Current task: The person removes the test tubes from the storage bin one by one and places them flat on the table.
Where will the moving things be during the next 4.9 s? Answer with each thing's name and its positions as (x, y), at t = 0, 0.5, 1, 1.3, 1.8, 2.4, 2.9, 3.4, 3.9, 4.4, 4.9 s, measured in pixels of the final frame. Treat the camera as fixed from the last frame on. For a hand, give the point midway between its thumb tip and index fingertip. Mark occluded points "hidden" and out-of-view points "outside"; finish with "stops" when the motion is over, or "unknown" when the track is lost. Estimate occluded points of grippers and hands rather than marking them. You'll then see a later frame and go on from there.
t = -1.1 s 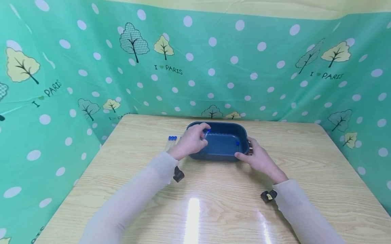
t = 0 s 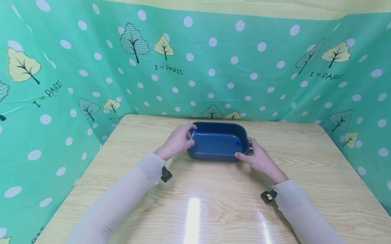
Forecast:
clear test tube with blue cap: (192, 134) (185, 134) (179, 135) (176, 135) (170, 135) (166, 137) (164, 139) (164, 140) (164, 141) stops
left hand: (192, 135) (184, 134) (178, 135) (176, 135) (170, 135) (164, 136) (162, 138) stops

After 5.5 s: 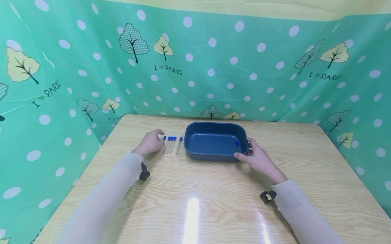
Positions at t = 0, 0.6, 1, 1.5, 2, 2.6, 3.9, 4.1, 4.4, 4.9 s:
left hand: (160, 138) (168, 139) (174, 140) (183, 140) (192, 141) (199, 141) (216, 141) (219, 141) (222, 142) (226, 142)

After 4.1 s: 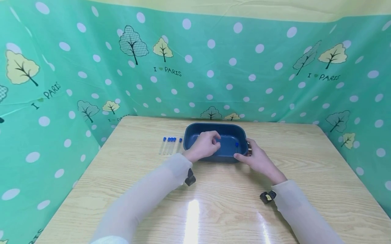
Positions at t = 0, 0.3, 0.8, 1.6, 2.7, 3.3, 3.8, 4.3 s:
left hand: (218, 142) (222, 143) (225, 143) (232, 143) (234, 143) (235, 143) (239, 147) (237, 147)

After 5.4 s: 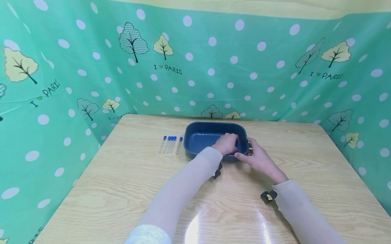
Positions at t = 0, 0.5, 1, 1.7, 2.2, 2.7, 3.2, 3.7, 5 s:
clear test tube with blue cap: (237, 146) (237, 145) (236, 143) (234, 141) (232, 140) (230, 139) (229, 139) (224, 139) (212, 140)
left hand: (238, 147) (237, 145) (237, 144) (236, 140) (234, 139) (232, 139) (229, 140) (224, 141) (211, 143)

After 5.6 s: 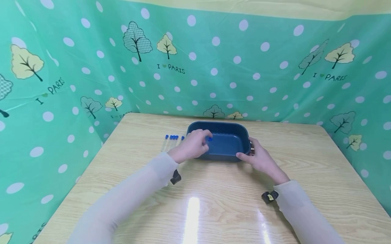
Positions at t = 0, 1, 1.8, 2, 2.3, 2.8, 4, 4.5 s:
clear test tube with blue cap: (208, 139) (197, 137) (188, 135) (185, 134) (182, 134) (175, 134) (164, 136) (160, 137)
left hand: (207, 142) (197, 140) (187, 137) (185, 136) (180, 135) (173, 135) (163, 136) (159, 137)

